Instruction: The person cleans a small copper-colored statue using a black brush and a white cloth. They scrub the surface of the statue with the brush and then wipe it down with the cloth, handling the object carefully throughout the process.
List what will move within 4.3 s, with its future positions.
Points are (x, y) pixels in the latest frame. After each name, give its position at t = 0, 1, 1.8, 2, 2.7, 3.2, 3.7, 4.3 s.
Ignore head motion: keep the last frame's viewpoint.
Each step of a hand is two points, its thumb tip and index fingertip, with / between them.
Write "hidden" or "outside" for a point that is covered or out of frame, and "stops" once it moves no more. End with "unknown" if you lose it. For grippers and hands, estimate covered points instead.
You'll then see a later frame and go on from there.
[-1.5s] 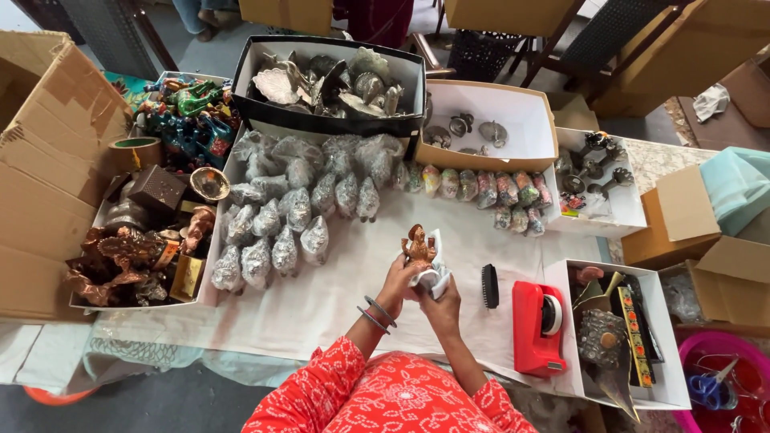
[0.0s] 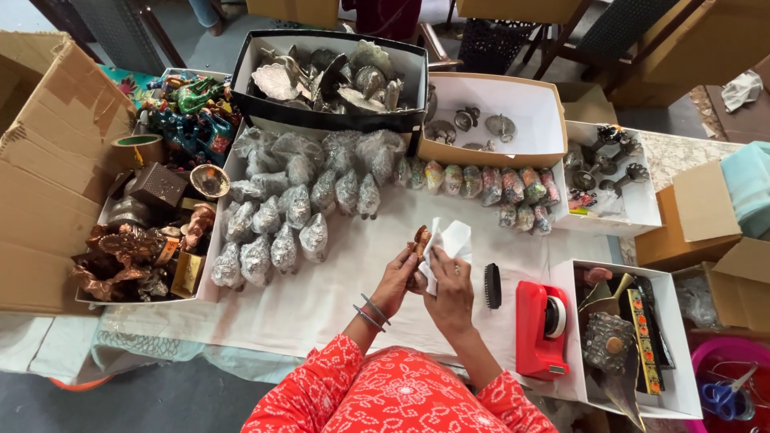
white cloth: (449, 247) (444, 285) (441, 282) (438, 285) (439, 283) (437, 277) (427, 276) (447, 269)
left hand: (414, 255)/(424, 247) (402, 244)/(410, 233) (401, 239)/(414, 233) (401, 239)/(414, 235) (404, 240)/(417, 235) (421, 243)/(425, 239) (408, 240)/(412, 237) (406, 242)/(425, 238)
right hand: (418, 272)/(432, 252) (441, 284)/(447, 269) (434, 272)/(427, 268) (432, 276)/(430, 272) (451, 260)/(434, 257) (440, 266)/(440, 259) (420, 286)/(425, 274) (442, 254)/(432, 251)

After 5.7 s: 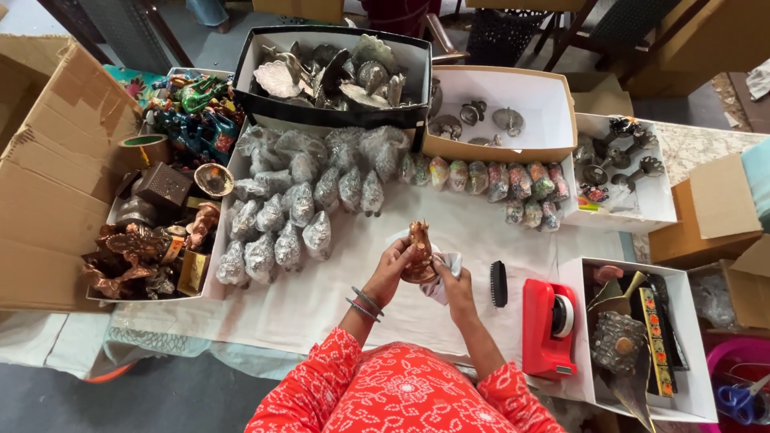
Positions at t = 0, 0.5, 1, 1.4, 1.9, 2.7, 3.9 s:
white cloth: (443, 274) (458, 270) (445, 276) (438, 278) (425, 243) (456, 252) (436, 253)
left hand: (412, 246)/(422, 238) (393, 239)/(415, 231) (393, 241)/(423, 241) (404, 240)/(414, 241) (405, 242)/(413, 245) (395, 235)/(407, 238) (410, 247)/(419, 252)
right hand: (437, 262)/(432, 258) (465, 271)/(461, 260) (440, 265)/(437, 259) (430, 274)/(436, 269) (410, 277)/(415, 247) (458, 258)/(461, 251) (430, 261)/(433, 256)

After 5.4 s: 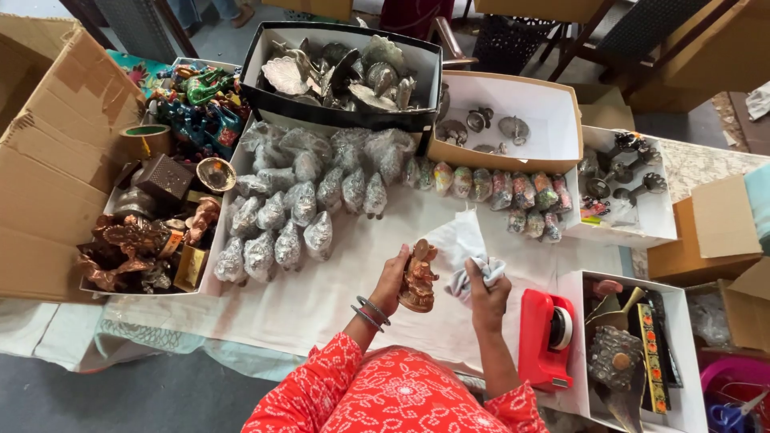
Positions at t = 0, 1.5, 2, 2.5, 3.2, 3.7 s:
small copper-colored statue: (419, 277) (423, 279) (419, 277) (424, 298) (433, 294) (437, 282)
white cloth: (468, 255) (446, 278) (452, 262) (447, 273) (455, 283) (478, 271)
left hand: (405, 245)/(431, 252) (408, 246)/(418, 259) (401, 244)/(411, 260) (421, 249)/(453, 273) (439, 275)/(443, 286) (429, 256)/(447, 277)
right hand: (470, 264)/(469, 265) (445, 293)/(440, 273) (446, 306)/(435, 286) (442, 284)/(441, 253) (453, 285)/(466, 254) (486, 271)/(498, 264)

